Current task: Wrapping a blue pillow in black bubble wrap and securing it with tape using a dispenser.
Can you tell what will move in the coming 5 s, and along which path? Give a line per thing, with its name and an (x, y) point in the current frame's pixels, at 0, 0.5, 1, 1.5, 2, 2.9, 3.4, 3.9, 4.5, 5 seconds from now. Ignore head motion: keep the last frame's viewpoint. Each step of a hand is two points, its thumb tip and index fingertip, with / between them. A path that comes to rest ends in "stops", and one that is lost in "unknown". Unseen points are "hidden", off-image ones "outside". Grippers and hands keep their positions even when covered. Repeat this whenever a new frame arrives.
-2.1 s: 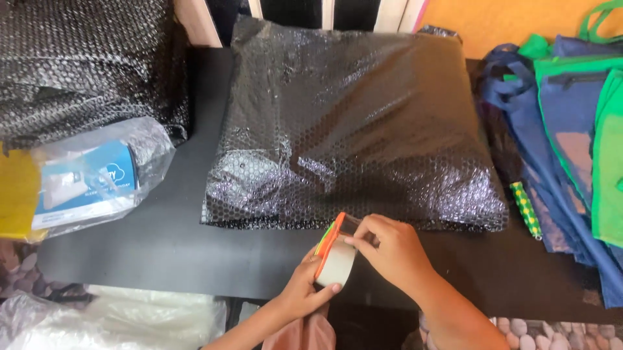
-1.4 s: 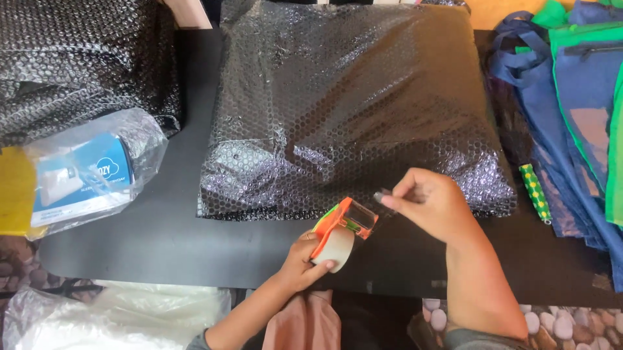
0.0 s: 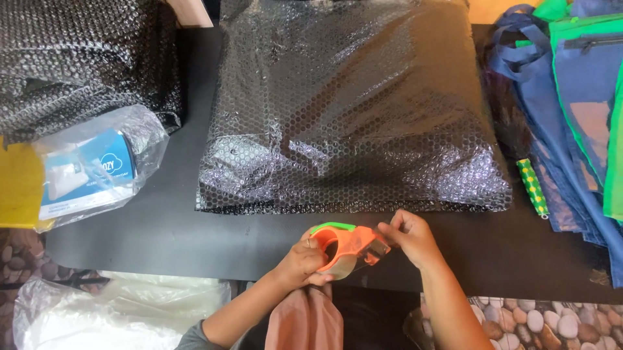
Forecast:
orange tape dispenser with clear tape roll: (344, 249) (141, 204) (138, 212) stops
blue pillow in black bubble wrap: (350, 105) (350, 105) (344, 111) (348, 151) (345, 157) (349, 146) (350, 150) (348, 145) stops
piece of clear tape: hidden (510, 164) (529, 89) (552, 133) (370, 77) (243, 64) (260, 64) (249, 71) (219, 98) (219, 113)
left hand: (329, 278)/(314, 268) (168, 222)/(150, 241) (211, 139)/(182, 116) (238, 195)/(209, 157) (253, 151)/(249, 119) (278, 169)/(287, 137) (245, 126)/(260, 128) (266, 158)/(269, 125) (264, 170)/(266, 133) (261, 173)/(263, 135)
right hand: (380, 223)/(398, 232) (479, 199)/(507, 176) (469, 131)/(527, 100) (472, 179)/(544, 140) (364, 155)/(373, 101) (272, 128)/(277, 73) (273, 139)/(288, 81) (270, 150)/(270, 89) (271, 105)/(267, 102) (257, 117)/(247, 116)

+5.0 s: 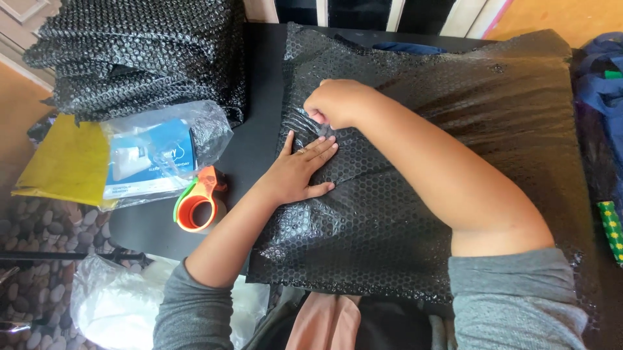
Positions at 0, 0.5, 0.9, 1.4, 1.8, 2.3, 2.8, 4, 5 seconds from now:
orange tape dispenser with clear tape roll: (200, 204) (200, 204) (200, 204) (200, 204) (200, 204) (200, 204) (200, 204) (415, 255) (406, 247)
blue pillow in black bubble wrap: (426, 165) (426, 165) (426, 165) (426, 165) (428, 167) (422, 120) (425, 132) stops
piece of clear tape: (322, 127) (304, 118) (308, 118) (325, 78) stops
left hand: (333, 185)/(337, 145) (332, 186)/(336, 147) (333, 186)/(337, 148) (322, 223)/(321, 172) (332, 257)/(337, 231) (334, 184)/(334, 166) (241, 229)/(189, 190) (419, 297)/(408, 232) (414, 282)/(397, 265)
right hand: (334, 126)/(326, 125) (308, 112)/(305, 112) (329, 132)/(309, 120) (397, 153)/(386, 130) (485, 292)/(474, 266) (452, 228)/(452, 205) (524, 267)/(540, 245) (448, 252)/(456, 233) (436, 247)/(443, 250)

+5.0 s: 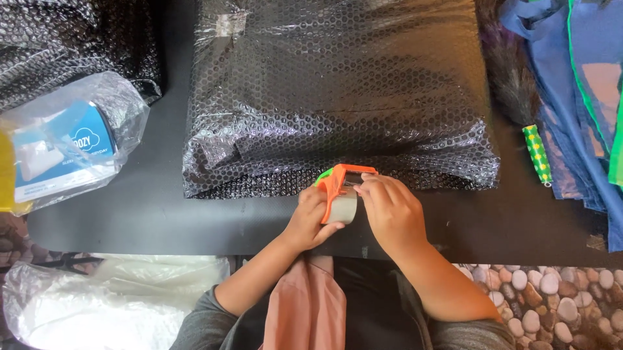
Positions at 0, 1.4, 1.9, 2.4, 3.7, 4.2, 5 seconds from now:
orange tape dispenser with clear tape roll: (340, 194) (347, 199) (351, 199) (355, 206) (352, 202) stops
piece of clear tape: hidden (391, 169) (381, 178) (386, 191) (582, 260) stops
left hand: (347, 226)/(331, 213) (345, 238)/(346, 219) (352, 234)/(349, 219) (357, 239)/(354, 226) (353, 234)/(358, 217) (354, 245)/(356, 226) (354, 237)/(356, 222)
right hand: (357, 186)/(364, 188) (393, 171)/(402, 167) (366, 170)/(384, 172) (378, 180)/(395, 191) (591, 272)/(575, 294) (389, 208)/(402, 191) (373, 222)/(380, 230)

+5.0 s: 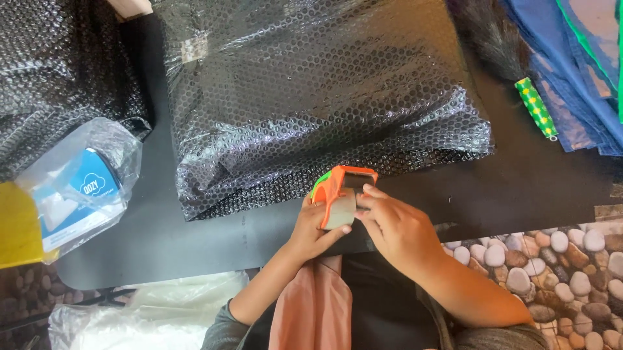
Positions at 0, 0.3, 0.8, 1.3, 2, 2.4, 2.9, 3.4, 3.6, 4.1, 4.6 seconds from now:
orange tape dispenser with clear tape roll: (339, 197) (339, 207) (343, 205) (345, 208) (336, 208) (350, 197) stops
piece of clear tape: hidden hidden (388, 189) (373, 174) (411, 163) (584, 214) (572, 216) stops
left hand: (350, 230)/(351, 215) (354, 240)/(353, 225) (348, 237)/(349, 224) (347, 241)/(351, 229) (340, 239)/(351, 226) (354, 224)/(356, 221) (359, 225)/(363, 214) (363, 227)/(368, 209) (359, 228)/(364, 210) (358, 228)/(362, 210) (358, 229)/(360, 214)
right hand: (360, 213)/(369, 219) (366, 221)/(377, 220) (393, 194)/(404, 188) (363, 176)/(384, 169) (420, 172)/(434, 171) (588, 223)/(581, 245) (577, 223)/(562, 240) (383, 204)/(390, 189) (370, 195)/(374, 188) (363, 202)/(368, 205) (370, 221)/(381, 218)

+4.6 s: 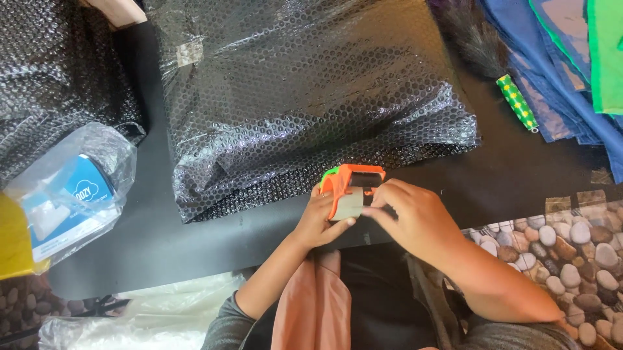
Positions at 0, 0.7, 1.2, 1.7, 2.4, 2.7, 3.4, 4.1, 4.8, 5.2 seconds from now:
orange tape dispenser with clear tape roll: (348, 192) (355, 194) (357, 194) (356, 195) (349, 198) (348, 196) (351, 188) (347, 194) (350, 204) (353, 211)
piece of clear tape: hidden (395, 176) (385, 169) (379, 171) outside outside outside stops
left hand: (356, 222)/(358, 208) (355, 225)/(348, 220) (355, 223)/(355, 215) (352, 224)/(352, 217) (347, 220)/(344, 216) (347, 219)/(346, 216) (352, 216)/(351, 215) (356, 226)/(363, 206) (362, 237)/(355, 232) (353, 244)/(335, 243)
right hand: (368, 210)/(379, 206) (397, 177)/(410, 179) (371, 159)/(386, 159) (372, 162)/(386, 169) outside outside outside (361, 178)/(362, 174) (379, 204)/(387, 204) (400, 208)/(412, 211)

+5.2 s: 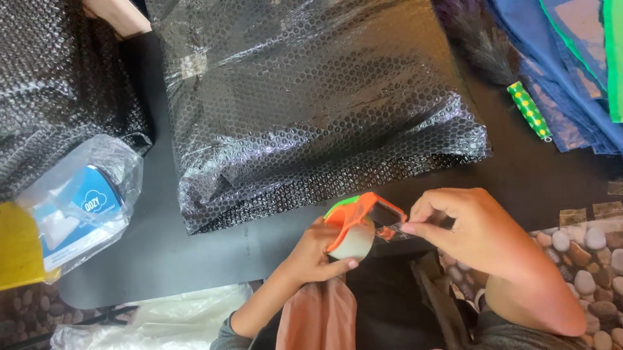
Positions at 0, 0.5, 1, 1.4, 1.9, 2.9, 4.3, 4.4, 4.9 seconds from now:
orange tape dispenser with clear tape roll: (356, 227) (347, 216) (351, 211) (355, 221) (339, 207) (368, 213) (361, 215) (363, 218) (366, 225)
piece of clear tape: (397, 231) (411, 199) (393, 176) (390, 198) (492, 194) (534, 226) (546, 224) stops
left hand: (355, 261)/(337, 258) (349, 238)/(320, 242) (344, 234)/(329, 240) (349, 244)/(331, 245) (333, 236)/(331, 229) (360, 237)/(350, 236) (363, 249)/(361, 244) (366, 254)/(363, 245) (366, 259)/(361, 254)
right hand: (404, 226)/(416, 230) (423, 194)/(436, 197) (387, 177)/(409, 173) (375, 195)/(392, 193) (492, 201)/(508, 215) (537, 228)/(534, 244) (393, 231)/(406, 230) (394, 233)/(410, 229) (417, 208)/(431, 200)

